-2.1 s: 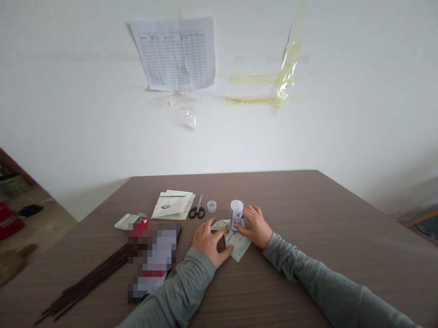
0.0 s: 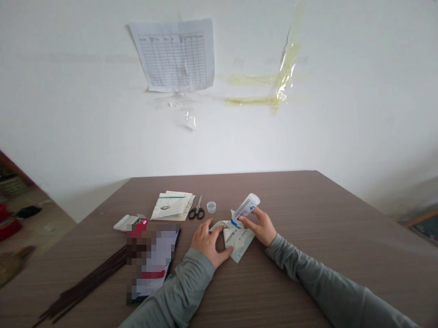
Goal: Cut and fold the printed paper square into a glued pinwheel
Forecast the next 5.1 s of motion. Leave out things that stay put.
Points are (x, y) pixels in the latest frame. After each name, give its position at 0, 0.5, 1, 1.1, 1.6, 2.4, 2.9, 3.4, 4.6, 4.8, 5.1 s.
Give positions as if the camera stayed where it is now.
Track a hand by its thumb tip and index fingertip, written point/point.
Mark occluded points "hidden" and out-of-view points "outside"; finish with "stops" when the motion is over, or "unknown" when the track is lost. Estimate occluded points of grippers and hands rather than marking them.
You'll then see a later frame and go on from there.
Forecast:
white glue bottle with blue top: (245, 210) (251, 208) (250, 202) (250, 201) (249, 204) (247, 205) (235, 196) (224, 197) stops
right hand: (235, 216)/(238, 216) (245, 212)/(242, 199) (252, 205)/(246, 198) (252, 205)/(246, 197) (249, 210)/(248, 210) (245, 211)/(248, 202) (231, 202)/(234, 195) (220, 203)/(223, 195) (242, 219)/(237, 215) (242, 233)/(238, 233) (239, 248)/(238, 247)

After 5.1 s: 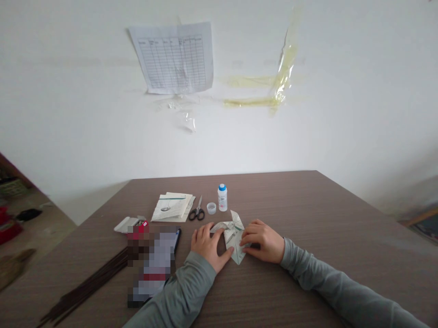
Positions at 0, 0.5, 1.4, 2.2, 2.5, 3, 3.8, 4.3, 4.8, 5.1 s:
right hand: (239, 249)/(238, 248) (238, 258)/(238, 249) (237, 258)/(237, 248) (244, 242)/(237, 247) (241, 237)/(236, 242) (240, 233)/(237, 238) (242, 233)/(232, 231) (241, 235)/(233, 232) stops

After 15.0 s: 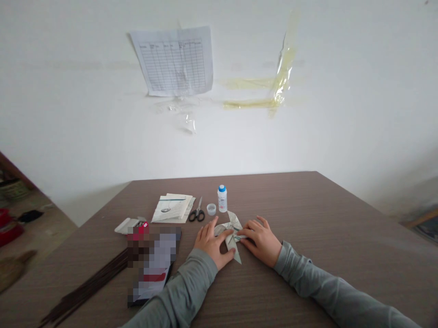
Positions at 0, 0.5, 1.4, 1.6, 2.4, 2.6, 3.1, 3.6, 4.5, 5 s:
left hand: (229, 252)/(231, 232) (227, 251)/(230, 231) (229, 251)/(230, 232) (229, 251)/(231, 232) (229, 251)/(232, 233) (229, 251)/(232, 232) (228, 252)/(231, 231) (224, 247)/(228, 229) (218, 246)/(226, 231) (215, 241)/(226, 227)
right hand: (241, 237)/(234, 237) (242, 237)/(235, 237) (242, 237)/(235, 237) (242, 237)/(235, 237) (241, 237)/(234, 237) (242, 237)/(235, 237) (242, 238)/(235, 237) (243, 238)/(235, 236) (245, 232)/(234, 226) (244, 235)/(235, 234)

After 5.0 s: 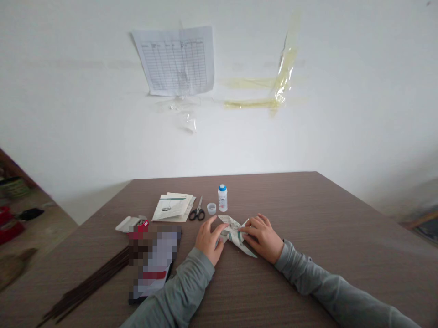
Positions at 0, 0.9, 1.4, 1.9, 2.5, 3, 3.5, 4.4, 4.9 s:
left hand: (215, 239)/(227, 225) (226, 240)/(230, 236) (229, 241)/(231, 230) (228, 241)/(231, 237) (228, 241)/(231, 237) (227, 238)/(231, 234) (229, 243)/(232, 238) (228, 248)/(230, 233) (226, 247)/(225, 232)

